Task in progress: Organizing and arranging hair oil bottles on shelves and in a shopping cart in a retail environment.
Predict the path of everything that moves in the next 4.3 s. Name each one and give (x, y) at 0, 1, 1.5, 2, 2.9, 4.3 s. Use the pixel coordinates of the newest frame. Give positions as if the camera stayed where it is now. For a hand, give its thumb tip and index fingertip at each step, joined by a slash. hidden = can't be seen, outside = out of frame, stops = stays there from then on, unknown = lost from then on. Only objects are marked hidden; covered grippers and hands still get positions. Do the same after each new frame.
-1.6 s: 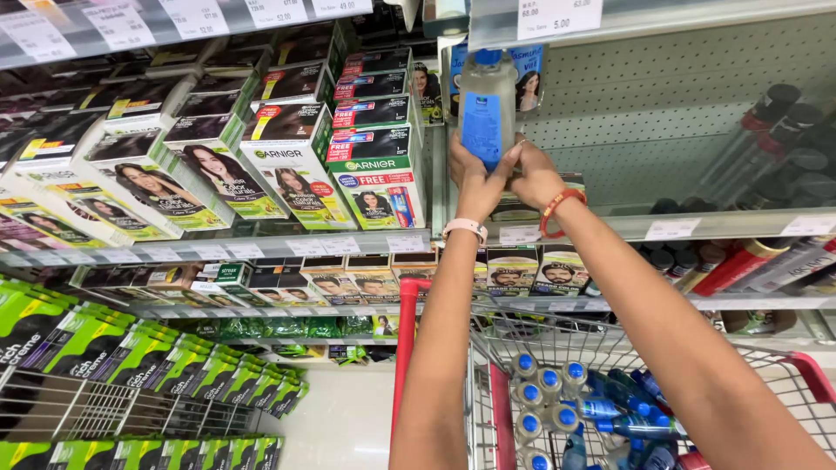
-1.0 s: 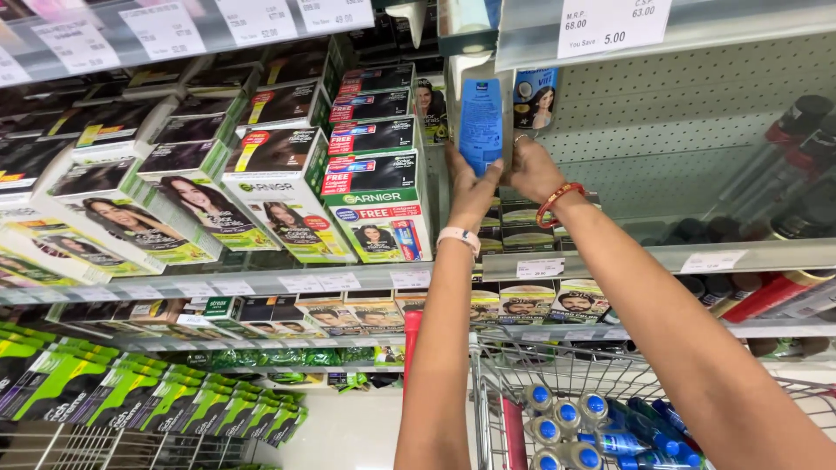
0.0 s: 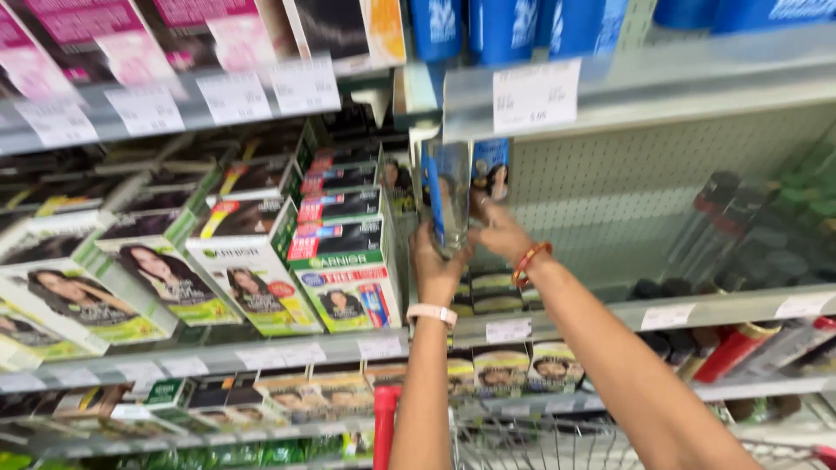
clear jasmine hair oil bottle with blue cap: (447, 193) (450, 192) (451, 179) (449, 176) (432, 150) (432, 150)
clear jasmine hair oil bottle with blue cap: outside outside outside outside outside (559, 464)
left hand: (468, 250)/(429, 220) (448, 246)/(421, 209) (458, 240)/(420, 207) (465, 236)/(418, 204) (478, 294)/(474, 261) outside/(544, 438)
right hand: (468, 232)/(462, 187) (460, 237)/(467, 210) (457, 224)/(467, 195) (454, 222)/(468, 203) (521, 290)/(522, 261) outside/(558, 442)

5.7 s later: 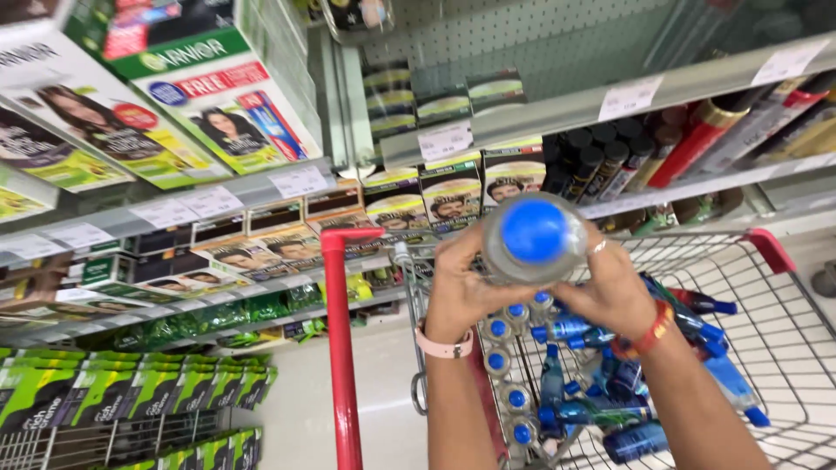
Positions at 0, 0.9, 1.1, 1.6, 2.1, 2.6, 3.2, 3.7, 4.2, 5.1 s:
clear jasmine hair oil bottle with blue cap: (533, 243) (445, 28) (427, 26) (395, 9) (391, 21) (390, 11) (357, 40) stops
clear jasmine hair oil bottle with blue cap: (541, 304) (541, 304) (541, 304) (541, 304) (541, 304) (541, 304) (541, 304) (541, 304) (541, 304) (550, 286)
left hand: (546, 282)/(526, 224) (471, 119)/(429, 71) (452, 109)/(411, 55) (410, 98)/(365, 65) (416, 99)/(361, 80) (414, 88)/(359, 77) (434, 110)/(410, 63) (534, 361)/(535, 350) (500, 331)/(503, 329) (570, 331)/(542, 302)
right hand: (538, 288)/(552, 215) (452, 145)/(466, 78) (440, 135)/(452, 63) (419, 104)/(426, 69) (421, 100)/(431, 74) (424, 95)/(451, 32) (500, 185)/(513, 129) (572, 313)/(573, 297) (571, 341)/(572, 330) (542, 312)/(535, 275)

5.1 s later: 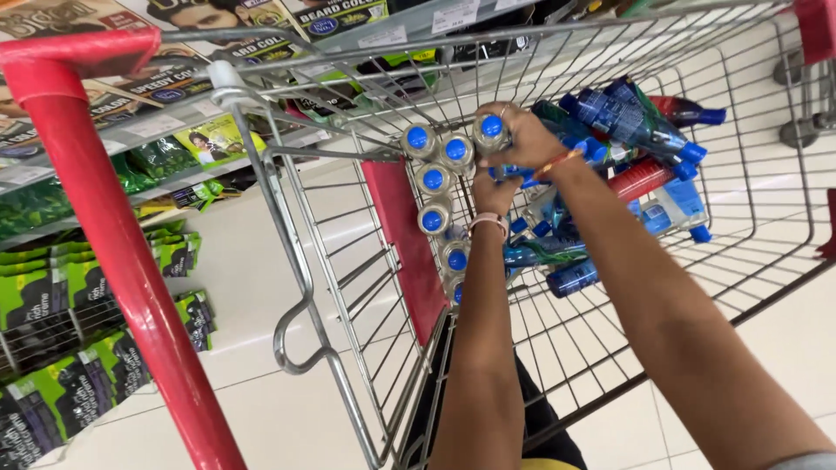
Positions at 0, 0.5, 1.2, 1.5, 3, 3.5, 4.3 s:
clear jasmine hair oil bottle with blue cap: (491, 133) (521, 146) (584, 271) hidden hidden hidden hidden
left hand: (519, 180)/(489, 149) (525, 191)/(486, 140) (508, 209)/(480, 118) (469, 127)/outside outside outside outside
right hand: (486, 164)/(478, 116) (538, 161)/(544, 122) (638, 164)/(688, 81) unknown

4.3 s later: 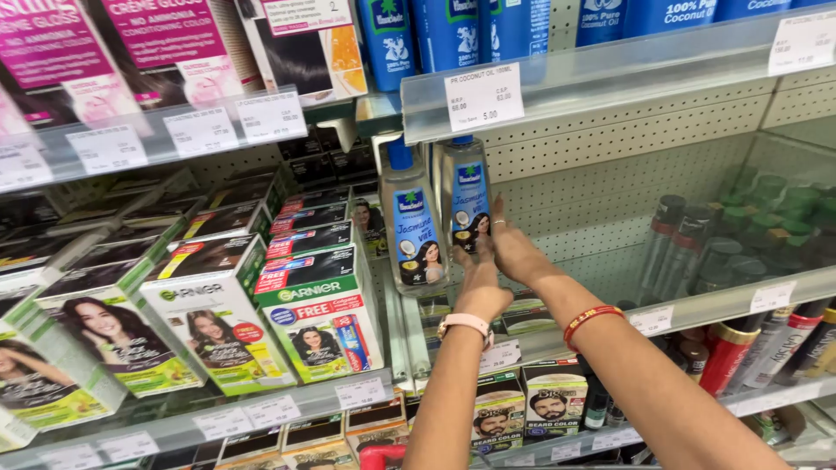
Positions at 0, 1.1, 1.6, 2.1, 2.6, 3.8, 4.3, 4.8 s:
clear jasmine hair oil bottle with blue cap: (466, 198) (474, 218) stops
clear jasmine hair oil bottle with blue cap: outside outside outside outside outside outside (630, 452) (548, 234)
left hand: (504, 296)/(475, 233) (504, 302)/(501, 285) outside outside outside outside/(580, 439) outside/(613, 437) (520, 297)/(501, 264)
right hand: (488, 238)/(505, 192) (568, 333)/(576, 295) outside outside outside outside outside (525, 320)/(550, 254)

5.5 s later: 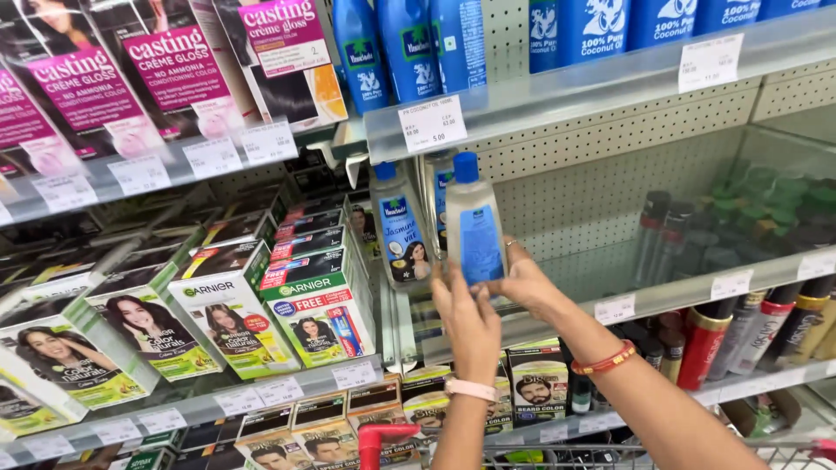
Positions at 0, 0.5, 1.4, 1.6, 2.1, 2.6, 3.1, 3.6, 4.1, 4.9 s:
clear jasmine hair oil bottle with blue cap: (474, 225) (474, 226) (468, 218) (470, 214) (473, 212) (470, 212) (457, 218) stops
left hand: (482, 291)/(452, 258) (510, 283)/(457, 236) (481, 282)/(448, 244) (490, 285)/(458, 248) (496, 293)/(465, 245) (483, 286)/(460, 248) (484, 265)/(478, 237) (530, 455)/(521, 437) outside outside
right hand: (476, 287)/(485, 237) (510, 277)/(500, 251) (479, 263)/(497, 230) (487, 256)/(497, 222) (497, 259)/(511, 212) (503, 259)/(513, 212) (543, 273)/(535, 252) (614, 440)/(608, 426) outside outside

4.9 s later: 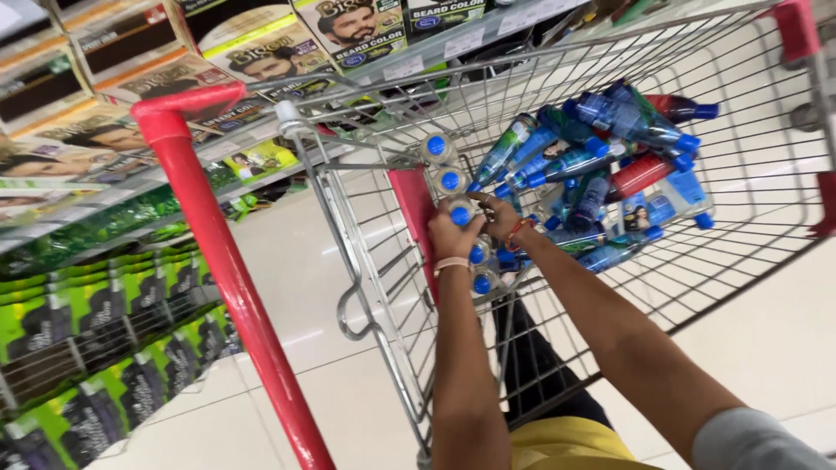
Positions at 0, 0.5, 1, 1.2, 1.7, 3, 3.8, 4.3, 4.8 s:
clear jasmine hair oil bottle with blue cap: (461, 217) (475, 199) (469, 156) (433, 78) outside outside outside outside outside
left hand: (484, 219)/(455, 202) (476, 193)/(462, 178) (498, 186)/(430, 102) (471, 223)/(378, 92) (286, 113)/outside outside outside outside (308, 133)/(269, 104)
right hand: (472, 228)/(466, 194) (511, 214)/(506, 182) (492, 223)/(492, 173) (476, 179)/(477, 123) (341, 85)/outside outside outside outside (411, 118)/(408, 83)

